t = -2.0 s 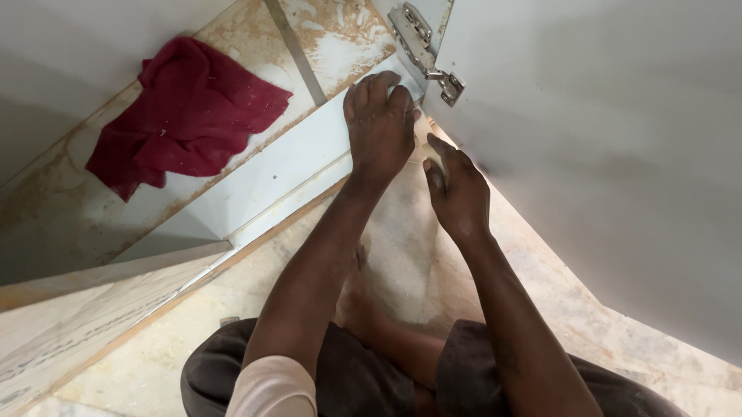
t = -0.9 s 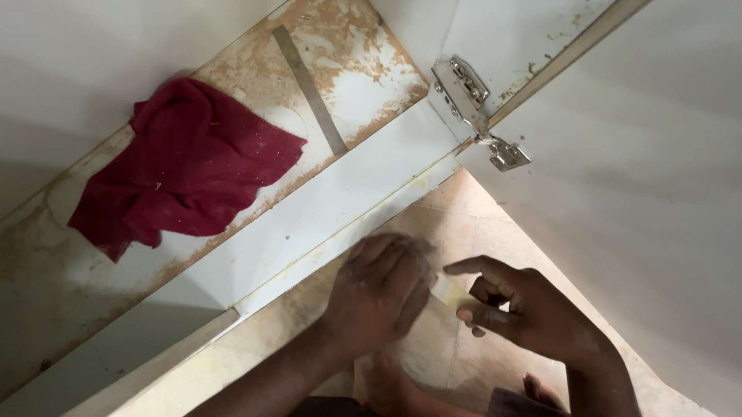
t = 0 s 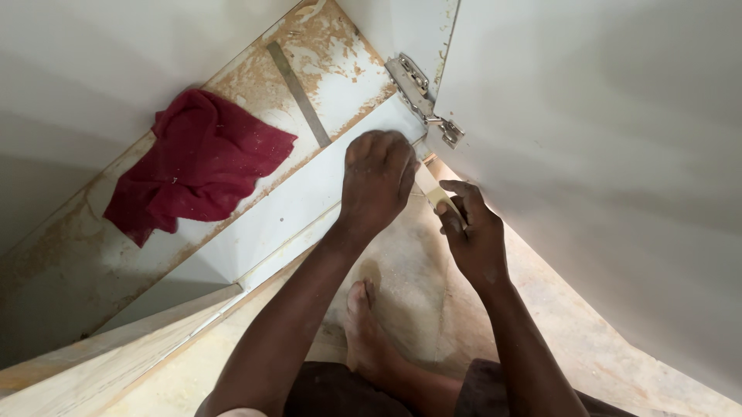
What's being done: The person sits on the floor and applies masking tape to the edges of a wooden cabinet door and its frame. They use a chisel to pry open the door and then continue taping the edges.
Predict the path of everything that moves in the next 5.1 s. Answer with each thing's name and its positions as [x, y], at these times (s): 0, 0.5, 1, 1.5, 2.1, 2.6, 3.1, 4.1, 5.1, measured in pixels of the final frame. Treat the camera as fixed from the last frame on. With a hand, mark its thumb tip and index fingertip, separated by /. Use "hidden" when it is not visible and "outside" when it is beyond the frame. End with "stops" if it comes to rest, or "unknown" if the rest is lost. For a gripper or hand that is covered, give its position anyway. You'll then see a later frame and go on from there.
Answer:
roll of masking tape: [446, 208] [442, 197] [445, 199] [446, 196] [446, 195] [443, 198] [437, 193] [433, 218] [432, 211]
left hand: [414, 163]/[408, 157] [415, 149]/[413, 140] [413, 152]/[416, 139] [415, 148]/[396, 99] [404, 188]/[407, 169] [407, 195]/[412, 171] [403, 195]/[404, 183] [400, 185]/[406, 171] [423, 165]/[413, 159]
right hand: [439, 206]/[443, 186] [440, 202]/[437, 179] [439, 198]/[438, 178] [444, 198]/[441, 179] [445, 200]/[441, 179] [437, 194]/[441, 178] [437, 185]/[438, 166] [430, 170]/[425, 182] [428, 164]/[421, 180]

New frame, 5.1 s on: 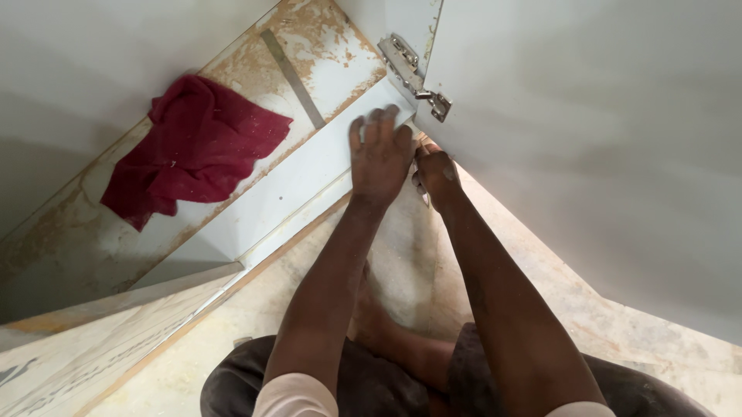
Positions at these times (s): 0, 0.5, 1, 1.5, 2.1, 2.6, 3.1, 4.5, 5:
roll of masking tape: [422, 188] [425, 187] [426, 183] [424, 183] [403, 202] [425, 185] [414, 169] [417, 238] [417, 241]
left hand: [413, 141]/[404, 135] [417, 143]/[401, 117] [420, 142]/[390, 87] [405, 131]/[386, 82] [405, 131]/[391, 89] [398, 156]/[386, 92] [401, 157]/[384, 94] [312, 218]/[314, 200] [315, 209]/[313, 190]
right hand: [417, 143]/[411, 158] [420, 147]/[412, 162] [424, 148]/[414, 154] [424, 150]/[415, 159] [396, 171]/[384, 174] [420, 173]/[429, 158] [409, 157]/[413, 144] [415, 226]/[412, 211] [411, 232]/[409, 212]

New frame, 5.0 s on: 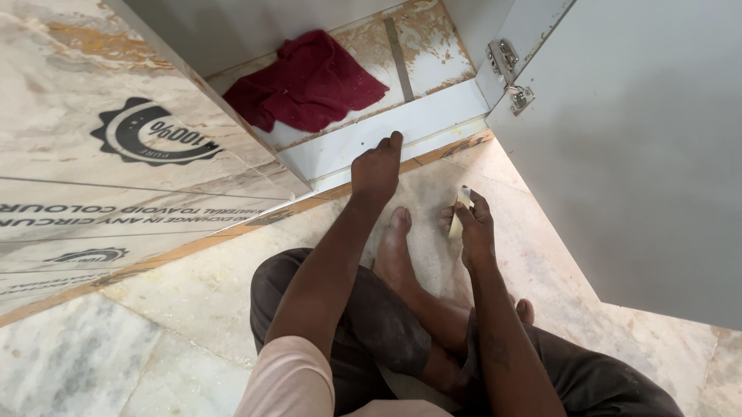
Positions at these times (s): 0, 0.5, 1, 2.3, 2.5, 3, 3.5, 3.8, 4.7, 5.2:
roll of masking tape: [459, 215] [448, 207] [461, 194] [461, 177] [460, 176] [460, 180] [458, 192] [457, 193] [455, 190] [453, 187]
left hand: [387, 163]/[392, 146] [446, 190]/[438, 163] [445, 148]/[446, 141] [450, 135]/[449, 94] [455, 135]/[448, 95] [459, 133]/[458, 92] [458, 134]/[456, 91] [457, 134]/[459, 93] [457, 135]/[457, 93] [456, 150]/[456, 96]
right hand: [458, 205]/[459, 191] [443, 202]/[445, 177] [457, 182]/[480, 163] [462, 165]/[468, 155] [462, 163]/[467, 153] [464, 166]/[468, 156] [462, 164]/[457, 166] [463, 163]/[457, 165] [450, 153]/[452, 168] [450, 152]/[449, 165]

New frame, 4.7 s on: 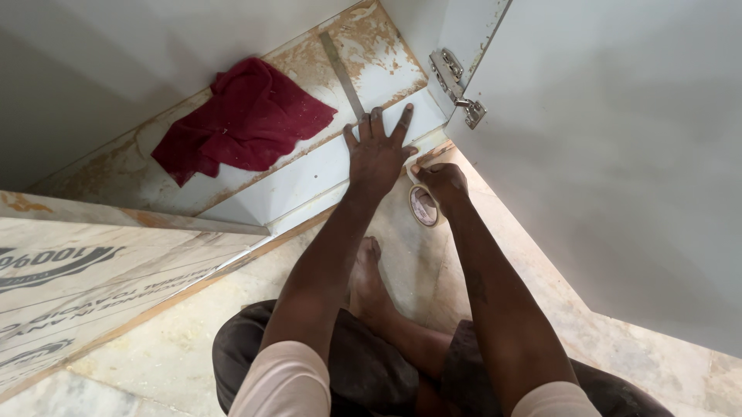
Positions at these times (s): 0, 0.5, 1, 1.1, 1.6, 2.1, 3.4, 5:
roll of masking tape: [425, 205] [423, 201] [421, 202] [419, 201] [410, 205] [443, 166] [440, 225] [445, 238]
left hand: [416, 150]/[408, 106] [418, 166]/[407, 110] [412, 159]/[404, 102] [409, 155]/[404, 100] [408, 163]/[407, 106] [423, 179]/[435, 135] [413, 183]/[433, 134] [206, 311]/[200, 296]
right hand: [414, 167]/[419, 182] [415, 164]/[416, 178] [416, 170]/[414, 178] [416, 169]/[412, 176] [423, 183]/[417, 182] [422, 174]/[451, 143] [427, 225]/[452, 198] [433, 243]/[457, 210]

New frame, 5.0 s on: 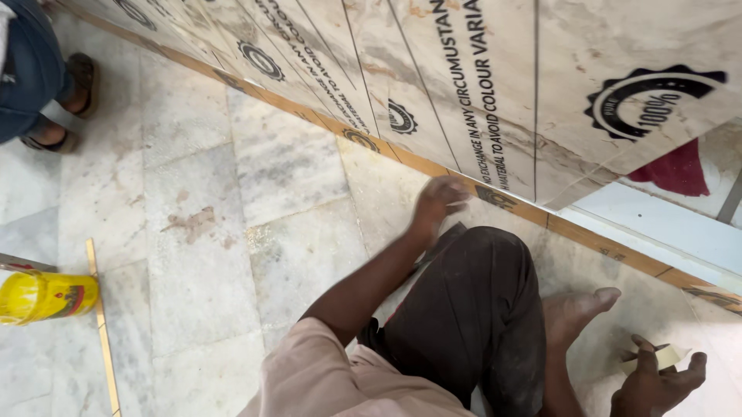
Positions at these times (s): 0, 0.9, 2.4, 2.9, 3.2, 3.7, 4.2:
roll of masking tape: [652, 360] [646, 370] [653, 369] [665, 376] [653, 370] [652, 362] [644, 360]
left hand: [460, 202]/[464, 189] [403, 152]/[383, 149] [480, 215]/[478, 214] [656, 304]/[666, 282] [639, 289]/[645, 272] [636, 295]/[637, 288] [694, 325]/[733, 320]
right hand: [638, 351]/[695, 358] [632, 358]/[690, 371] [643, 361]/[688, 365] [658, 368]/[697, 378] [650, 364]/[687, 372] [648, 358]/[684, 366] [636, 354]/[673, 358]

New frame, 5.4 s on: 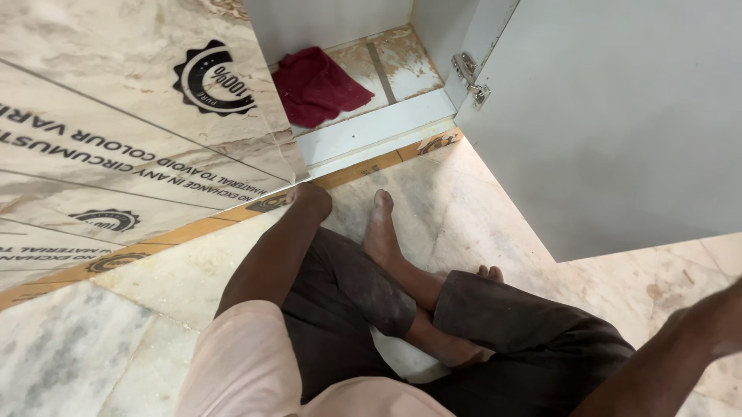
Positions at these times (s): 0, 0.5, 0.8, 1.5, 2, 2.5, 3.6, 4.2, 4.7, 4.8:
roll of masking tape: hidden [696, 244] [669, 253] [653, 258] [551, 280] [496, 246] hidden hidden hidden hidden
hinged cabinet door: [609, 125] [615, 113] [610, 117] [619, 118] [596, 141] [428, 122] [328, 110] [337, 116] [329, 109] [330, 106]
left hand: [317, 208]/[317, 206] [397, 176]/[405, 147] [444, 155]/[448, 123] [424, 154]/[418, 130] [455, 258]/[456, 198] [407, 243]/[396, 212] [317, 170]/[312, 193] [326, 154]/[318, 160] [316, 158]/[308, 157] [316, 159]/[309, 156]
right hand: [725, 268]/outside [679, 233]/[701, 227] [653, 229]/[665, 238] [634, 231]/[646, 243] [526, 250]/[550, 269] [473, 243]/[482, 234] [460, 175]/[468, 142] [446, 165]/[458, 128] [451, 156]/[467, 126] [450, 157]/[466, 129]

